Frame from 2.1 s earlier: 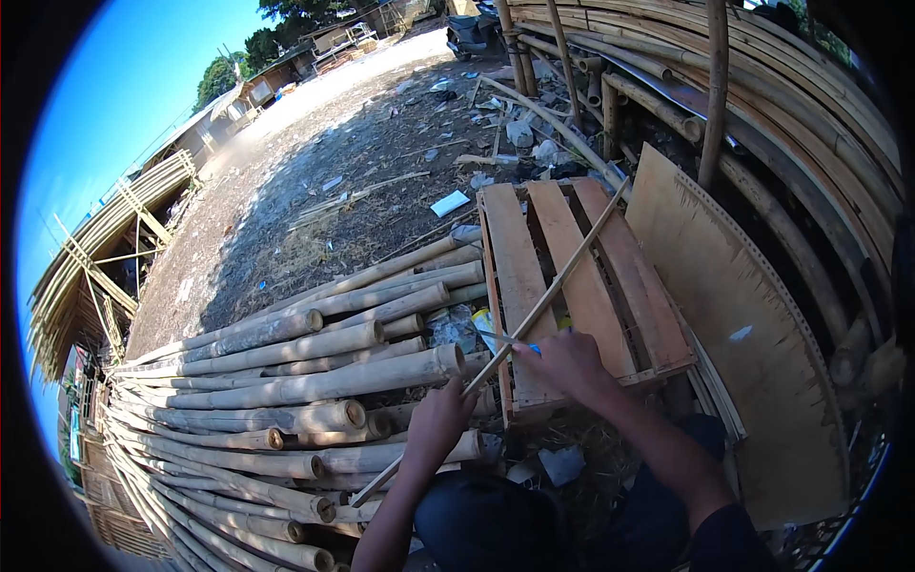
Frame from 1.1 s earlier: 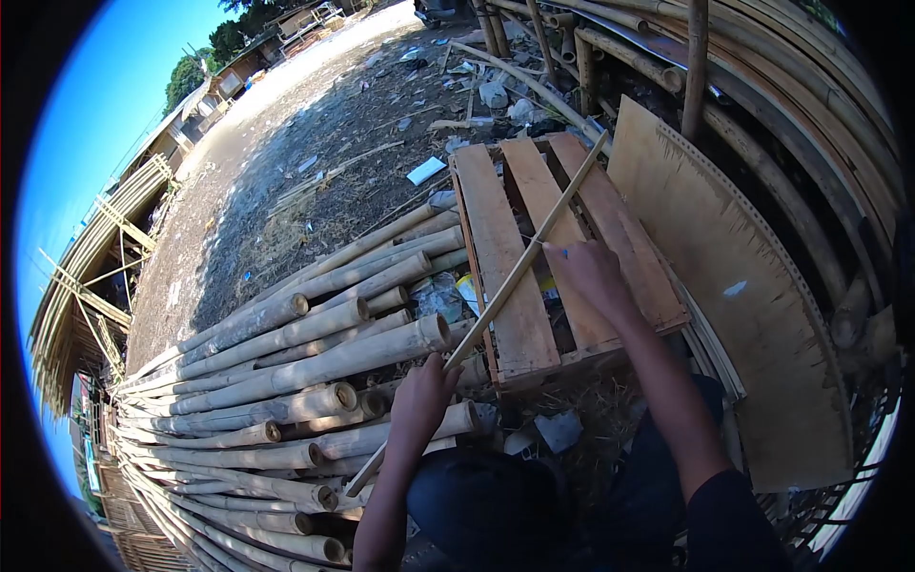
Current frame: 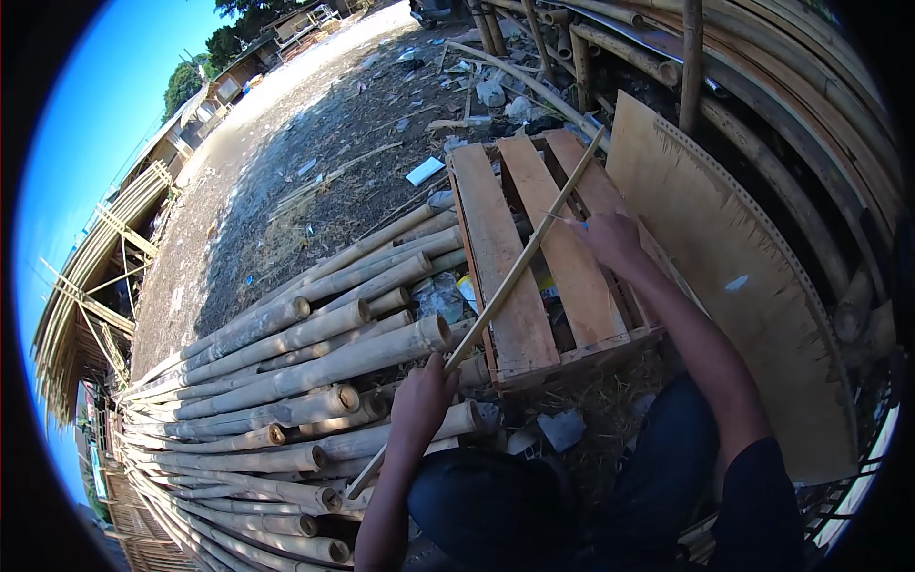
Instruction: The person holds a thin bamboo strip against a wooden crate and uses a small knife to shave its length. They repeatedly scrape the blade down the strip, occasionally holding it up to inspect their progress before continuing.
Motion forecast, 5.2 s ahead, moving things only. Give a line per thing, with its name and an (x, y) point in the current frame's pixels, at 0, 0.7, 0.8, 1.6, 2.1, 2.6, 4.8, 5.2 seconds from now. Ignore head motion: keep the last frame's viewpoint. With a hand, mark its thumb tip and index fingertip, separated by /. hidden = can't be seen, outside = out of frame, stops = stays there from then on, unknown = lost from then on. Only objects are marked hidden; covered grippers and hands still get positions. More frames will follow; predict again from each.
thin bamboo strip: (479, 326) (477, 326) (477, 326) (485, 310) (486, 311) (471, 340) (467, 356) (469, 355)
small blue-handled knife: (570, 222) (568, 226) (592, 208) (616, 235) (588, 243) (538, 286) hidden (654, 193)
left hand: (457, 373)/(438, 372) (455, 378)/(438, 375) (453, 377)/(435, 376) (499, 305)/(471, 304) (502, 312)/(482, 315) (470, 360)/(452, 362) stops
right hand: (565, 225)/(593, 241) (570, 226)/(593, 239) (594, 208)/(615, 221) (610, 228)/(630, 258) (586, 244)/(603, 272) (541, 290)/(575, 310) unknown

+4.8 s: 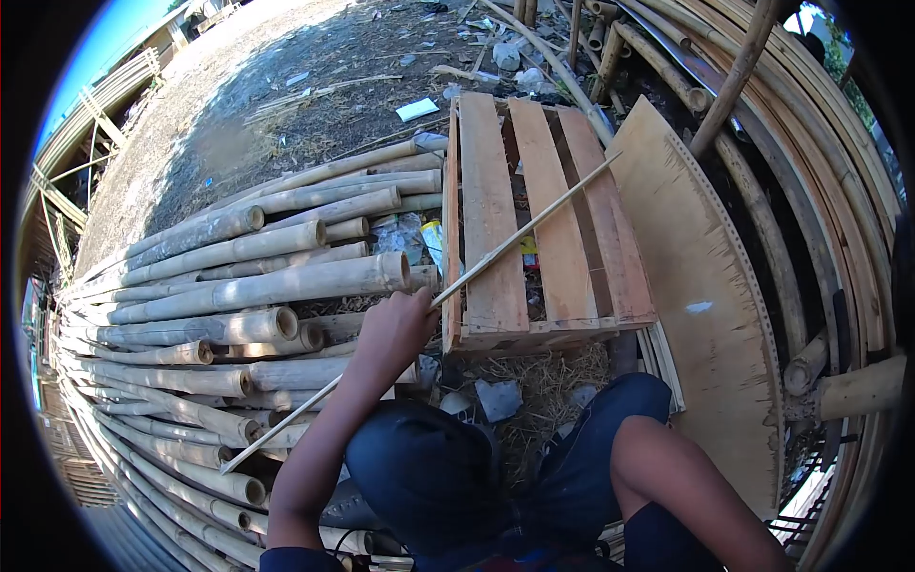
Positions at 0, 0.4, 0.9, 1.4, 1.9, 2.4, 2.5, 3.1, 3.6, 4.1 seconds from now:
small blue-handled knife: hidden (687, 194) (522, 258) (500, 262) (503, 263) (503, 258) (525, 236) (505, 248) (501, 261) (505, 247)

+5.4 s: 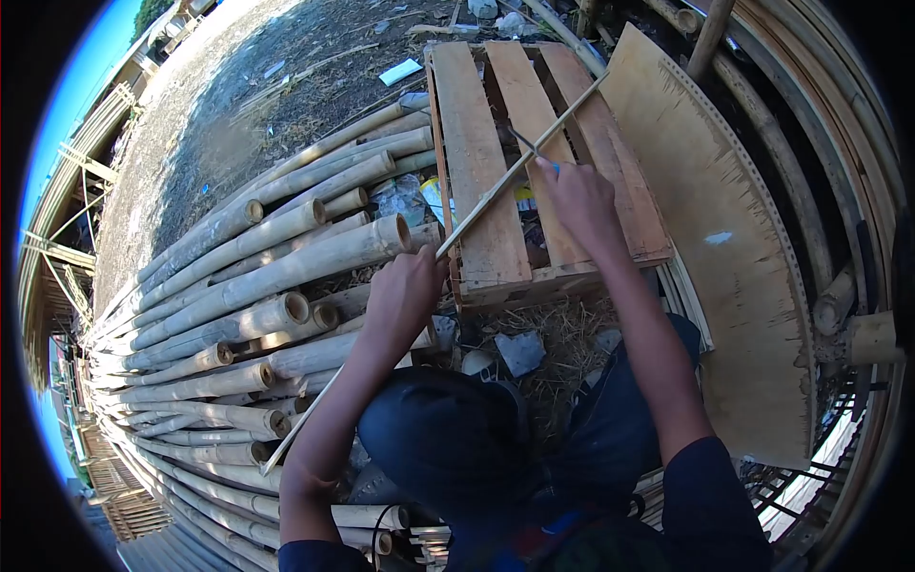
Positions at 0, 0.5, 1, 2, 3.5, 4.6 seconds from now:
small blue-handled knife: (538, 154) (485, 205) (553, 180) (564, 143) (541, 146) (565, 138)
right hand: (543, 163)/(563, 189) (489, 213)/(527, 229) (533, 175)/(561, 191) (557, 147)/(579, 173) (539, 153)/(565, 181) (561, 144)/(585, 168)

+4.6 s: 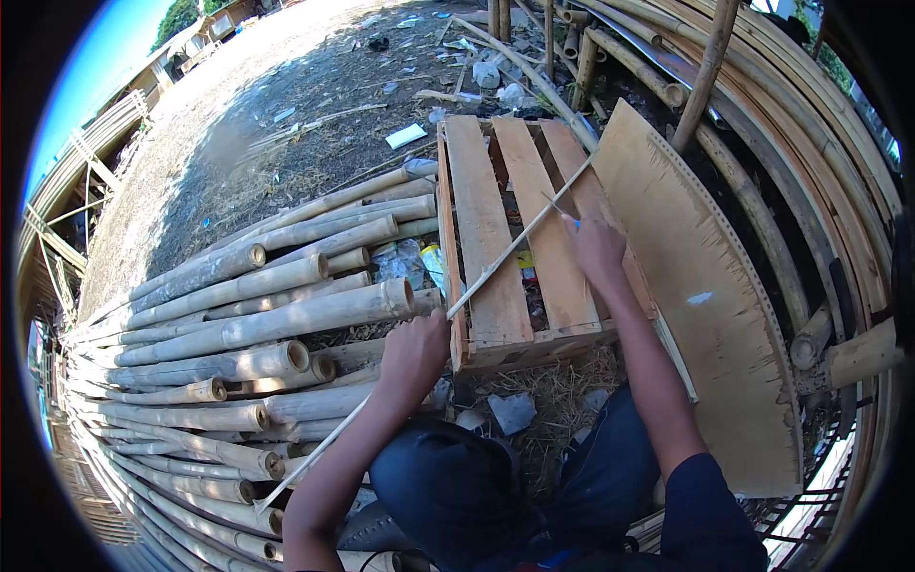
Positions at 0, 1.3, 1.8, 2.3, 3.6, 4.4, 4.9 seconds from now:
small blue-handled knife: (563, 214) (554, 230) (515, 257) (520, 247) (521, 245) (503, 260) (518, 250)
right hand: (560, 221)/(579, 242) (556, 235)/(574, 255) (519, 260)/(541, 276) (524, 251)/(546, 270) (517, 254)/(541, 274) (508, 263)/(532, 280) (515, 257)/(540, 274)

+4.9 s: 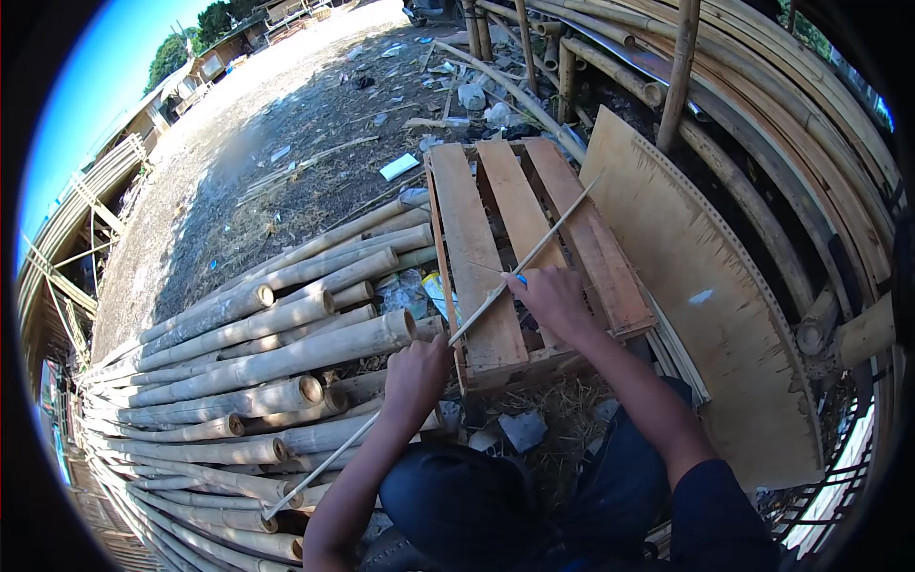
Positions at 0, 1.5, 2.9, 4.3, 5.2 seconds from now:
thin bamboo strip: (448, 343) (442, 348) (442, 350) (438, 359) (434, 364)
small blue-handled knife: (506, 273) (536, 257) (525, 273) (507, 305) (513, 300)
left hand: (448, 353)/(436, 352) (438, 358)/(428, 355) (435, 359)/(426, 362) (438, 365)/(421, 356) (436, 368)/(422, 357)
right hand: (503, 281)/(531, 295) (530, 265)/(553, 282) (524, 280)/(549, 297) (509, 311)/(541, 328) (521, 304)/(545, 318)

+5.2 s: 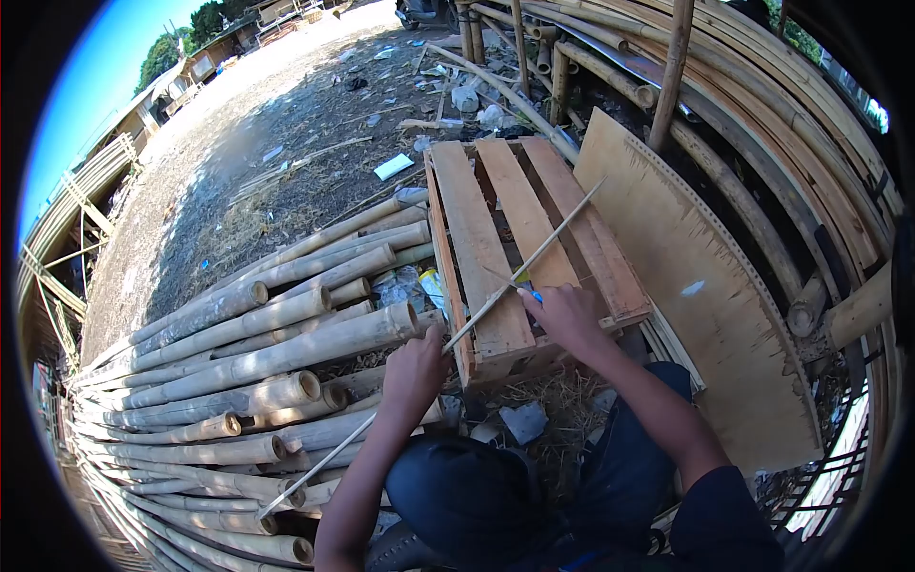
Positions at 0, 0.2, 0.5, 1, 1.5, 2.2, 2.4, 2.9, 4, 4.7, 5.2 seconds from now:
thin bamboo strip: (443, 350) (445, 348) (446, 345) (457, 337) stops
small blue-handled knife: (519, 287) (567, 245) (518, 283) (528, 274) (523, 279) (546, 256) (509, 292) (549, 259) (564, 246) (543, 278) (549, 273)
right hand: (527, 290)/(549, 305) (566, 250)/(585, 270) (527, 280)/(551, 300) (539, 271)/(561, 288) (530, 278)/(555, 295) (543, 261)/(565, 276) (516, 292)/(541, 306) (543, 268)/(565, 283) (564, 250)/(584, 270) (556, 274)/(575, 292) (565, 267)/(585, 285)

